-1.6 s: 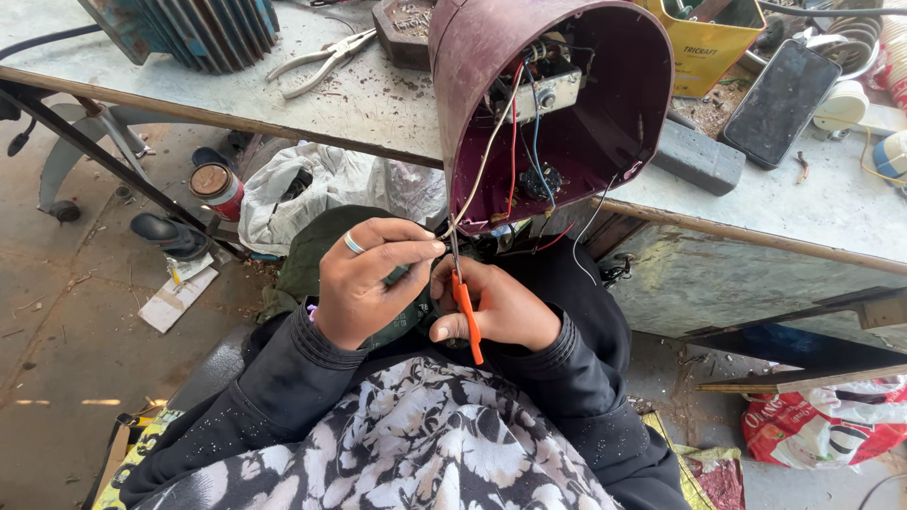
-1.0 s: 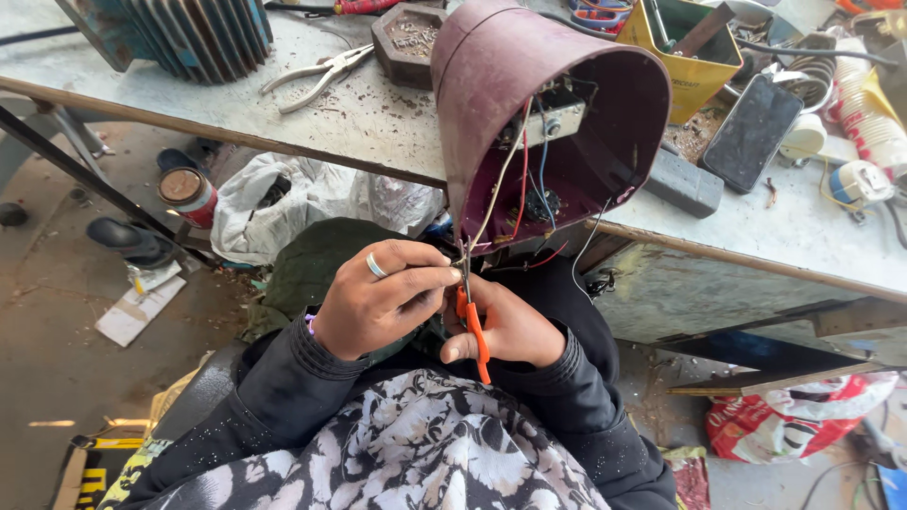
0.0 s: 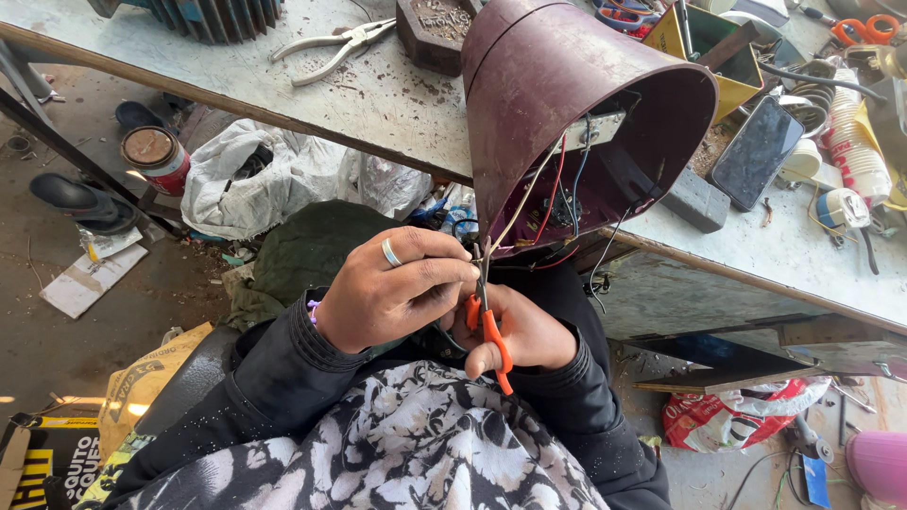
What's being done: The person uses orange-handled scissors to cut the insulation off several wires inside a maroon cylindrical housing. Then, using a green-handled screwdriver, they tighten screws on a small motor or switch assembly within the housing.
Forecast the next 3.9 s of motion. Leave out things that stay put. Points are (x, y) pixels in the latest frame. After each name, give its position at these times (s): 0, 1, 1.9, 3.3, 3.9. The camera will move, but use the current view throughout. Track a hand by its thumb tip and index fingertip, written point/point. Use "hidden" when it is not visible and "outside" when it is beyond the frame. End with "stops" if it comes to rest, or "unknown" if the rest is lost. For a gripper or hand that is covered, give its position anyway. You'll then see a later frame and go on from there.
orange-handled scissors: (486, 317) (466, 303) (434, 300) (446, 291) (442, 267)
cream-white wire: (524, 198) (556, 186) stops
left hand: (460, 282)/(469, 270) (414, 203)/(420, 196) outside (430, 218)/(410, 177) (463, 288)/(474, 249)
right hand: (481, 377)/(451, 323) (435, 335)/(430, 322) (425, 318)/(431, 293) (418, 316)/(428, 281) (434, 293)/(457, 242)

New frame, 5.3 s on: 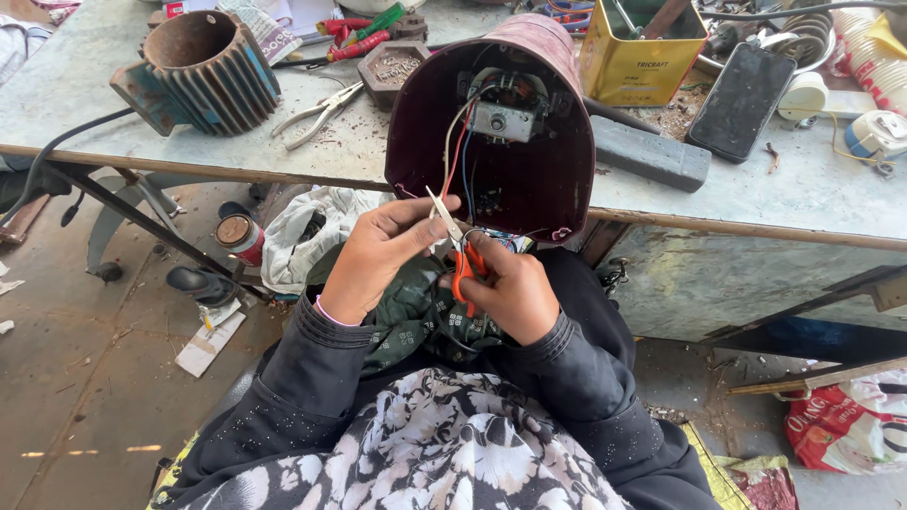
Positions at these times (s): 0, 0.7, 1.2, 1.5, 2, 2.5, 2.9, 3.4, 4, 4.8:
cream-white wire: (448, 153) (440, 143) (430, 142) (435, 144) (430, 142) (434, 147) stops
red wire: (456, 159) (442, 146) (429, 148) (433, 150) (428, 150) (432, 153) (427, 154) (433, 151) (434, 151) (444, 158)
left hand: (438, 224)/(453, 203) (412, 204)/(430, 193) (399, 194)/(421, 184) (411, 201)/(426, 190) (408, 201)/(417, 183) (416, 208)/(420, 192) (411, 208)/(416, 194) (420, 217)/(422, 200) (416, 219)/(417, 204) (425, 228)/(430, 217)
right hand: (464, 281)/(462, 237) (470, 265)/(477, 218) (436, 304)/(464, 238) (442, 288)/(462, 224) (439, 303)/(456, 242) (435, 303)/(459, 239) (440, 296)/(462, 239) (438, 295)/(463, 242) (448, 284)/(462, 235) (439, 294)/(464, 240)

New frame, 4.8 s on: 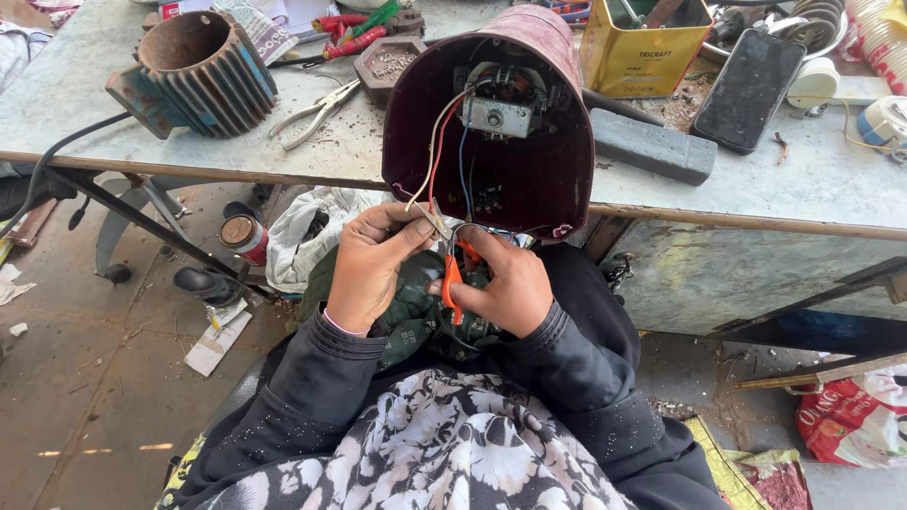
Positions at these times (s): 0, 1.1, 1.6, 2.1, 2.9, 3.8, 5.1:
orange-handled scissors: (452, 256) (452, 252) (454, 247) (452, 254) (445, 287) (447, 279) (451, 279)
cream-white wire: (432, 149) (432, 149) (432, 149) (435, 146) (435, 147) (456, 167) (456, 167)
red wire: (438, 152) (428, 149) (428, 143) (440, 149) (429, 160) (446, 169) (465, 163)
left hand: (421, 224)/(425, 212) (410, 215)/(419, 202) (413, 218)/(415, 207) (408, 224)/(417, 207) (395, 221)/(390, 204) (401, 233)/(415, 236) (409, 242)/(421, 255)
right hand: (437, 290)/(461, 235) (437, 283)/(455, 244) (454, 267)/(460, 232) (434, 287)/(458, 244) (422, 323)/(448, 250) (452, 313)/(420, 284) (457, 308)/(437, 304)

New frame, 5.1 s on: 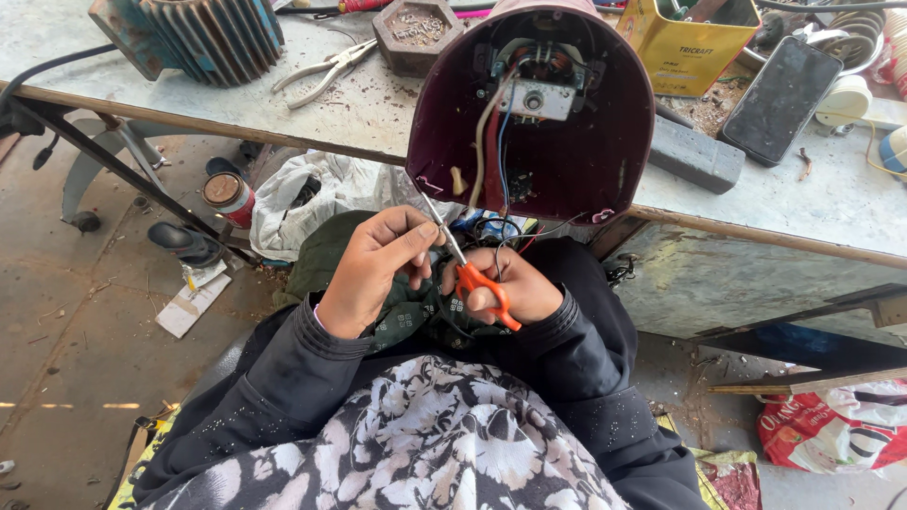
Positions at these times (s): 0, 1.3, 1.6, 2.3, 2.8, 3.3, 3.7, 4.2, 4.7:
orange-handled scissors: (466, 269) (444, 294) (450, 289) (538, 300) (477, 269) (467, 258) (472, 259) stops
cream-white wire: (480, 144) (480, 144) (480, 144) (504, 136) (467, 133) (469, 122) (494, 136) stops
blue wire: (502, 149) (502, 149) (502, 149) (508, 150) (464, 139) (467, 142) stops
left hand: (425, 227)/(436, 241) outside outside (514, 208)/(505, 191) (421, 210)/(421, 197) (434, 214)/(447, 186) (439, 207)/(456, 186) (442, 209)/(449, 187) (439, 210)/(446, 193)
right hand: (473, 302)/(447, 294) (452, 303)/(450, 288) (445, 318)/(448, 267) (547, 377)/(493, 304) (462, 320)/(470, 243) (440, 289)/(474, 220) (452, 289)/(480, 221) (454, 286)/(482, 228) (445, 290)/(486, 231)

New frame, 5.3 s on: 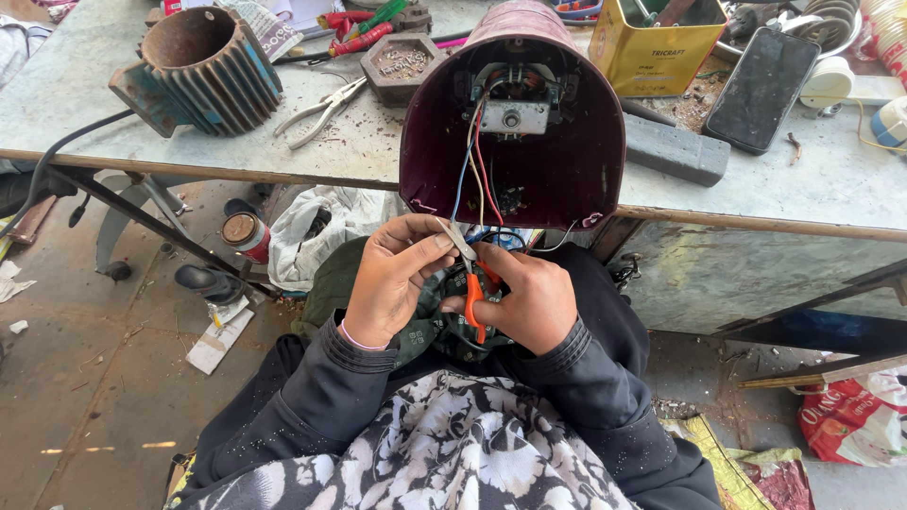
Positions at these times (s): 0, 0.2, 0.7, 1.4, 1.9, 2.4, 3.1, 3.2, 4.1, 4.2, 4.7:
right hand: (448, 306)/(477, 245) (443, 301)/(473, 247) (433, 308)/(471, 248) (436, 307)/(471, 247) (436, 296)/(475, 247) (440, 284)/(484, 228) (435, 289)/(478, 229) (435, 290)/(478, 230) (445, 292)/(480, 255) (447, 295)/(477, 264) (443, 315)/(467, 257)

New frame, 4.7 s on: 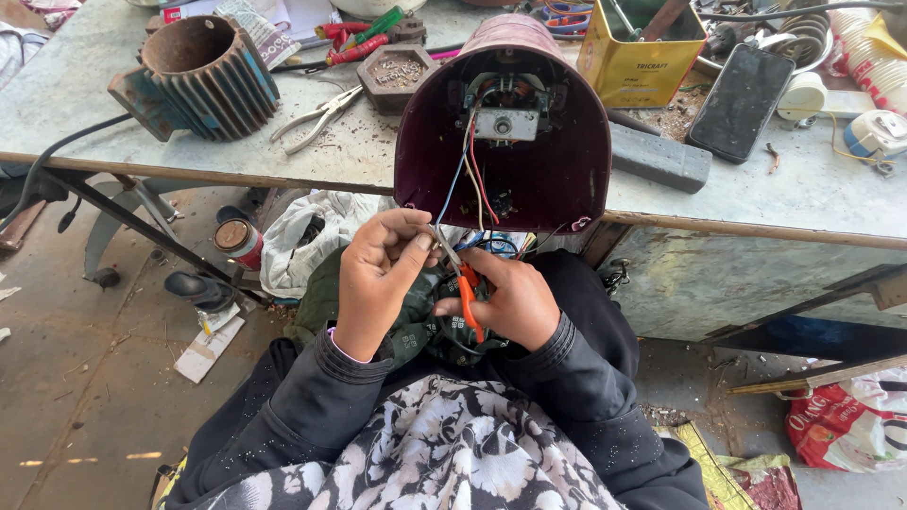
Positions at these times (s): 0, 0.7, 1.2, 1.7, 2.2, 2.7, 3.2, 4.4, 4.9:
blue wire: (455, 178) (457, 176) (452, 178) (455, 182) (455, 185) (466, 188) (471, 188) (483, 176) (483, 176)
left hand: (422, 239)/(425, 222) (425, 251)/(437, 241) (423, 246)/(431, 230) (409, 241)/(423, 245) (416, 249)/(432, 257) (433, 258)/(442, 269) (433, 259)/(444, 271) (344, 153)/(357, 162) outside
right hand: (435, 316)/(460, 259) (441, 309)/(465, 260) (438, 304)/(465, 258) (433, 316)/(459, 251) (444, 320)/(455, 268) (468, 324)/(442, 299) (471, 329)/(440, 298) (452, 325)/(443, 304) (454, 307)/(460, 285)

